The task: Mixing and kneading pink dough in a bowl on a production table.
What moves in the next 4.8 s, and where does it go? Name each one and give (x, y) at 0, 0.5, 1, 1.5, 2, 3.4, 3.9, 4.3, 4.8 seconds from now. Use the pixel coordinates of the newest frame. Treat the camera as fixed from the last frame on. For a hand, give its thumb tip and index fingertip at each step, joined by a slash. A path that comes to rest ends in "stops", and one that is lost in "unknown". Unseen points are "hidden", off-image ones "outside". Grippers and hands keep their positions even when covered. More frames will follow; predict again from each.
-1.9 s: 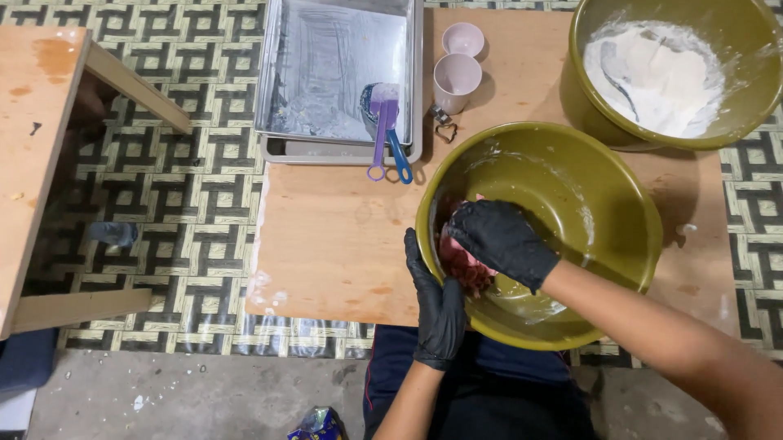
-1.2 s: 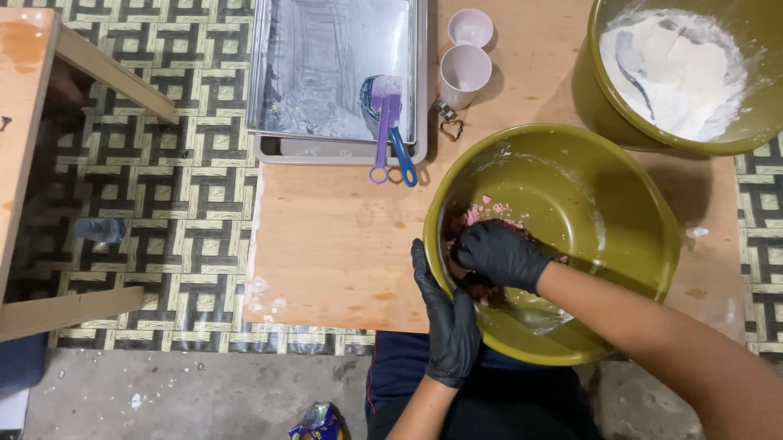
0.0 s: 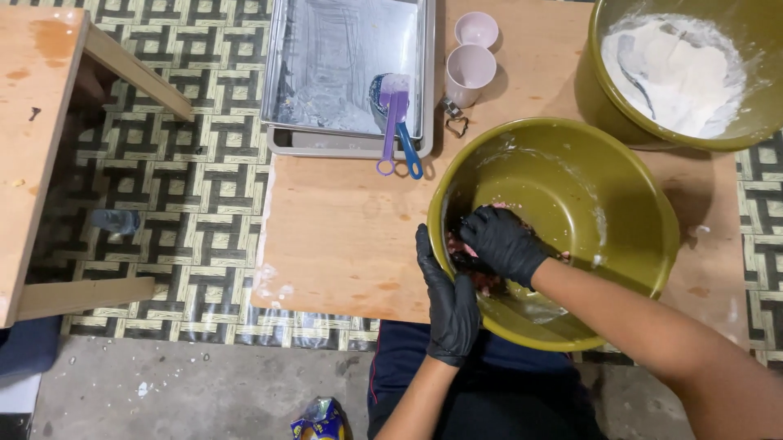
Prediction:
olive green mixing bowl: (553, 233) (551, 237) (554, 237) (545, 233) (536, 245) (555, 224) (554, 227) (551, 227) (552, 234)
crumbly pink dough: (480, 254) (474, 252) (482, 243) (474, 250) (469, 239) (475, 222) stops
left hand: (471, 254)/(423, 223) (458, 267)/(412, 231) (461, 270)/(417, 231) (457, 262)/(418, 223) (425, 238)/(391, 203) (461, 227)/(434, 191) (456, 229)/(431, 192) (448, 216)/(426, 184) (450, 225)/(426, 196)
right hand: (465, 248)/(471, 240) (455, 249)/(460, 225) (496, 207)/(533, 204) (452, 221)/(465, 231) (453, 204)/(458, 197) (479, 221)/(486, 200) (477, 212)/(485, 160) (467, 247)/(450, 220) (448, 222)/(460, 220)

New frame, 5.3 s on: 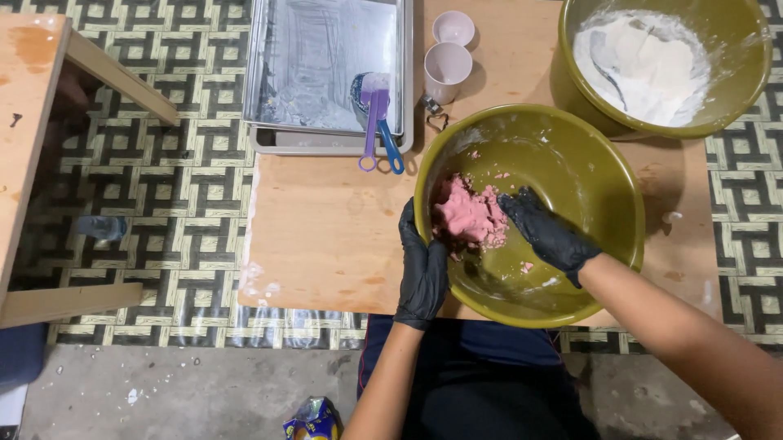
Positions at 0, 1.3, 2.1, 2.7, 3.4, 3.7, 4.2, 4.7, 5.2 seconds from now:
olive green mixing bowl: (530, 215) (543, 212) (538, 209) (532, 207) (534, 204) (534, 200) (534, 206) (534, 210) (537, 214)
crumbly pink dough: (470, 214) (479, 221) (463, 229) (463, 229) (470, 235) (470, 239) (465, 235) (468, 236) (459, 227)
left hand: (440, 230)/(415, 198) (443, 253)/(408, 227) (446, 205)/(416, 178) (438, 240)/(396, 214) (440, 231)/(400, 194) (441, 227)/(404, 191) (440, 221)/(396, 193) (441, 239)/(400, 207) (438, 238)/(403, 202)
right hand: (520, 229)/(504, 199) (526, 197)/(520, 180) (445, 235)/(453, 216) (463, 247)/(460, 198) (462, 230)/(460, 201) (454, 234)/(458, 224) (480, 248)/(458, 219) (475, 230)/(466, 221) (483, 275)/(438, 228)

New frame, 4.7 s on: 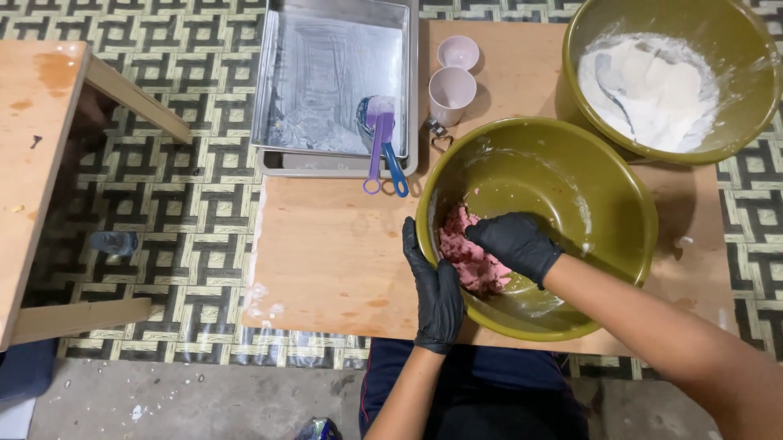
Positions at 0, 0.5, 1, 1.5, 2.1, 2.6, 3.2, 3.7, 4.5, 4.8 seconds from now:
left hand: (444, 256)/(403, 224) (441, 256)/(406, 219) (443, 256)/(407, 221) (445, 264)/(409, 223) (442, 261)/(408, 219) (443, 249)/(401, 213) (444, 242)/(403, 207) (443, 245)/(404, 209) (442, 239)/(404, 204) (442, 237)/(402, 203)
right hand: (480, 245)/(471, 235) (487, 291)/(442, 244) (454, 249)/(445, 244) (469, 236)/(456, 206) (493, 248)/(456, 227) (485, 244)/(478, 200) (477, 211)/(483, 196) (475, 236)/(467, 214) (468, 236)/(467, 219) (465, 221)/(466, 183)

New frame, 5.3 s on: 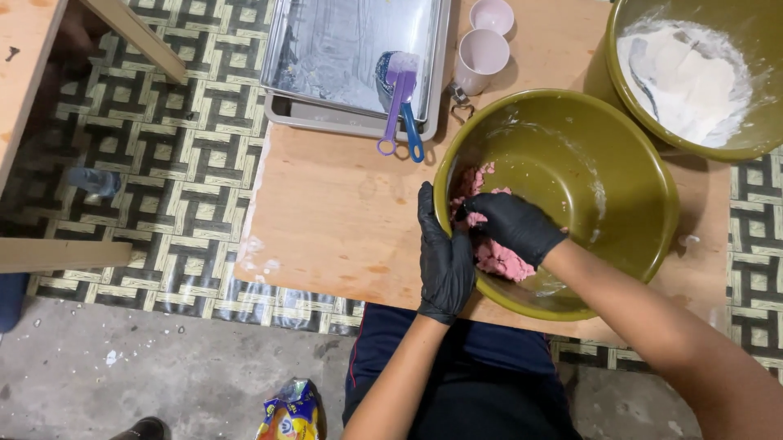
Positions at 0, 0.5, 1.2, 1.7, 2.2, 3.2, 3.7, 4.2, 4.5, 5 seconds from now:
crumbly pink dough: (488, 229) (494, 231) (490, 228) (495, 229) (502, 231) (510, 232) (502, 230) (495, 234) (507, 234) (515, 231)
small pink dough ball: hidden hidden hidden hidden hidden hidden hidden hidden (494, 176) (534, 189)
right hand: (470, 228)/(463, 206) (499, 216)/(487, 201) (470, 229)/(467, 202) (512, 216)/(499, 194) (525, 223)/(524, 199) (537, 219)/(535, 187) (486, 204)/(485, 177) (460, 200)/(462, 181) (508, 185)/(496, 170) (538, 160)/(523, 174)

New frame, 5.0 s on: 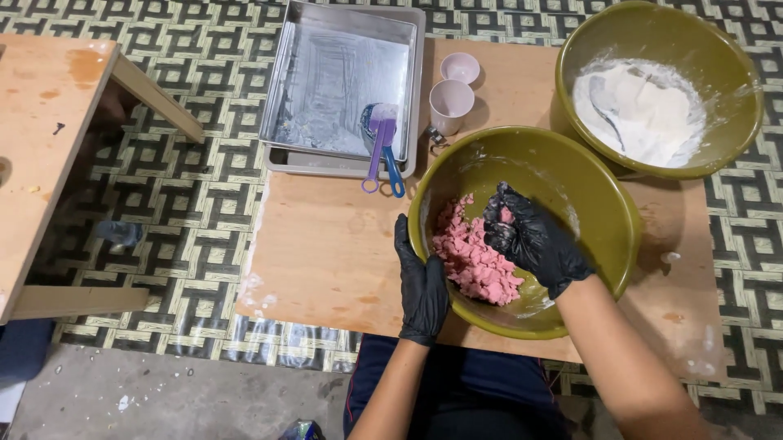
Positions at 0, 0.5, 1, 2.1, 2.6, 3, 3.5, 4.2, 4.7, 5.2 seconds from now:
small pink dough ball: (505, 215) (475, 205) (509, 212) (501, 204) (509, 205) (513, 212) (506, 199) (479, 201) (520, 207) (496, 204)
right hand: (506, 189)/(494, 202) (465, 210)/(460, 197) (515, 177)/(513, 207) (510, 179)/(499, 199) (511, 184)/(492, 189) (516, 178)/(501, 205) (511, 183)/(493, 186) (488, 190)/(473, 194) (518, 175)/(503, 202) (502, 188)/(486, 192)

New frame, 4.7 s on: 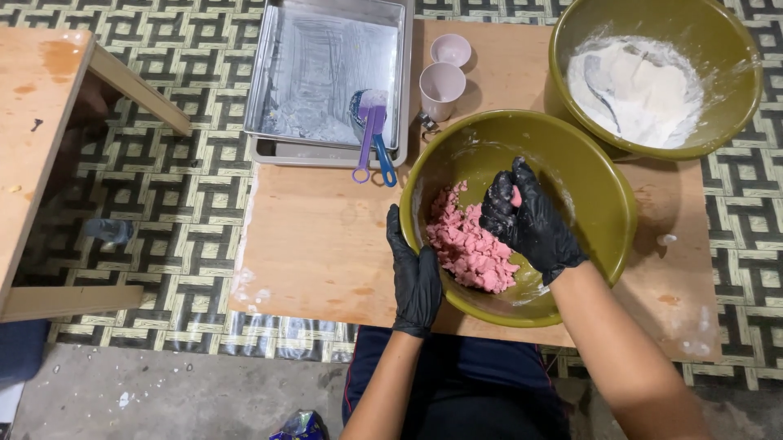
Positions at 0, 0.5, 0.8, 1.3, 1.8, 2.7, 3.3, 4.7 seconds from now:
small pink dough ball: (514, 197) (489, 193) (506, 193) (478, 196) (476, 189) stops
right hand: (510, 163)/(496, 192) (494, 177)/(478, 182) (506, 165)/(493, 177) (485, 181)/(466, 178) (478, 183)/(467, 185) (478, 184)/(473, 177) (479, 178)/(473, 174) (478, 184)/(476, 171)

